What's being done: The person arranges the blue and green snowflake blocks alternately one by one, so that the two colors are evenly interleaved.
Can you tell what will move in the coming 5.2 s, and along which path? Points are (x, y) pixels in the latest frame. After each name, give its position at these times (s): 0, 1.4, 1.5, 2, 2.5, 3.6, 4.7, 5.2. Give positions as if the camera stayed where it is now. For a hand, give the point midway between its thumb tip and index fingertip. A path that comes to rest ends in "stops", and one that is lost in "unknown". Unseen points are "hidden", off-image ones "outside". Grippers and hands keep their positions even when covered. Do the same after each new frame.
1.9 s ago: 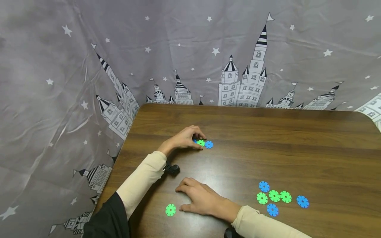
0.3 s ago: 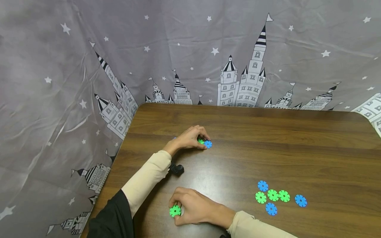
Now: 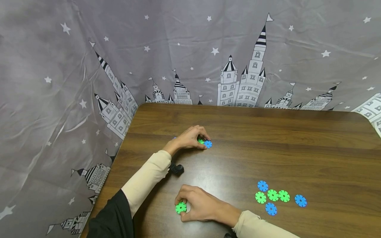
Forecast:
green snowflake block: (181, 208) (214, 175) (214, 174) (218, 159) (218, 150) (216, 146) stops
left hand: (201, 144) (201, 144) (201, 144) (201, 144) (201, 144) (201, 144) (202, 144) (210, 145)
right hand: (173, 209) (205, 175) (206, 173) (209, 160) (209, 150) (207, 145) (245, 160) (255, 182)

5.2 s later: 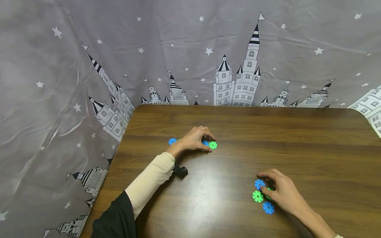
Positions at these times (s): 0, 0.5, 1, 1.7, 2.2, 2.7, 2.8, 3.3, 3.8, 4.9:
blue snowflake block: (260, 184) (260, 185) (260, 185) (259, 182) (259, 181) (260, 176) (259, 174) (253, 166) (244, 158) (232, 149)
right hand: (251, 181) (251, 184) (253, 185) (250, 182) (251, 182) (252, 176) (252, 174) (246, 166) (237, 158) (225, 149)

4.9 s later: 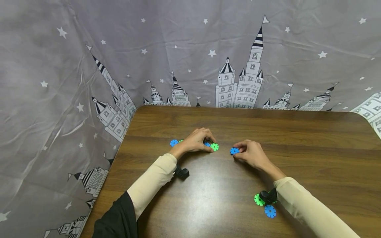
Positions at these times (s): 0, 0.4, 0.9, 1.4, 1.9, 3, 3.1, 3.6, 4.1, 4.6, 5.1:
blue snowflake block: (235, 151) (229, 149) (226, 149) stops
left hand: (207, 147) (207, 147) (207, 147) (207, 147) (207, 147) (207, 147) (208, 147) (212, 145) (216, 147) stops
right hand: (227, 151) (221, 149) (217, 148) (216, 147) (215, 148) (215, 147) (217, 146) (231, 171) (249, 195) (251, 198) (252, 198)

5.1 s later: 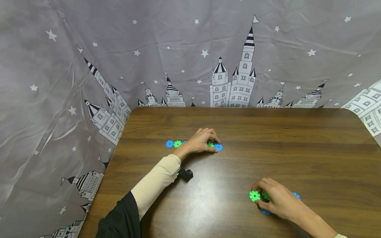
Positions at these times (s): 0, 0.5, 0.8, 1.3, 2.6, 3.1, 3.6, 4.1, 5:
green snowflake block: (255, 196) (252, 195) (252, 194) (251, 196) (258, 175) (252, 166) (246, 160) (237, 152) (228, 148)
right hand: (247, 196) (243, 197) (243, 194) (243, 196) (250, 175) (245, 166) (238, 159) (230, 151) (221, 148)

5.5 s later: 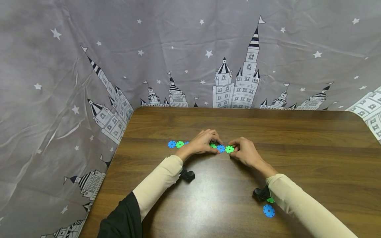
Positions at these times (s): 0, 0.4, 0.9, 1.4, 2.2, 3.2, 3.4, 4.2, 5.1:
blue snowflake block: (298, 201) (298, 201) (298, 201) (298, 201) (298, 201) (297, 202) (297, 200) (288, 184) (266, 166)
left hand: (214, 149) (214, 148) (215, 148) (215, 148) (223, 149) stops
right hand: (223, 149) (223, 149) (223, 148) (237, 159) (289, 197) (286, 202) (286, 200) (279, 184) (257, 165)

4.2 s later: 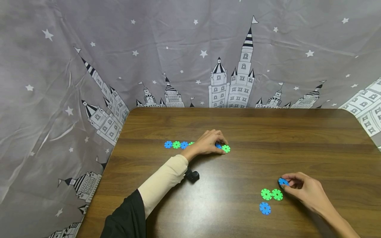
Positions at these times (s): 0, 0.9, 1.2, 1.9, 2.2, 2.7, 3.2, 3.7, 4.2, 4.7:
blue snowflake block: (283, 182) (261, 164) (255, 159) (243, 153) (239, 151) (235, 150) stops
left hand: (219, 149) (219, 149) (219, 149) (219, 149) (219, 149) (219, 149) (219, 149) (219, 149) (226, 149) (228, 150)
right hand: (275, 182) (253, 163) (246, 158) (234, 152) (231, 150) (227, 150) (228, 147) (254, 159) (267, 188) (267, 192)

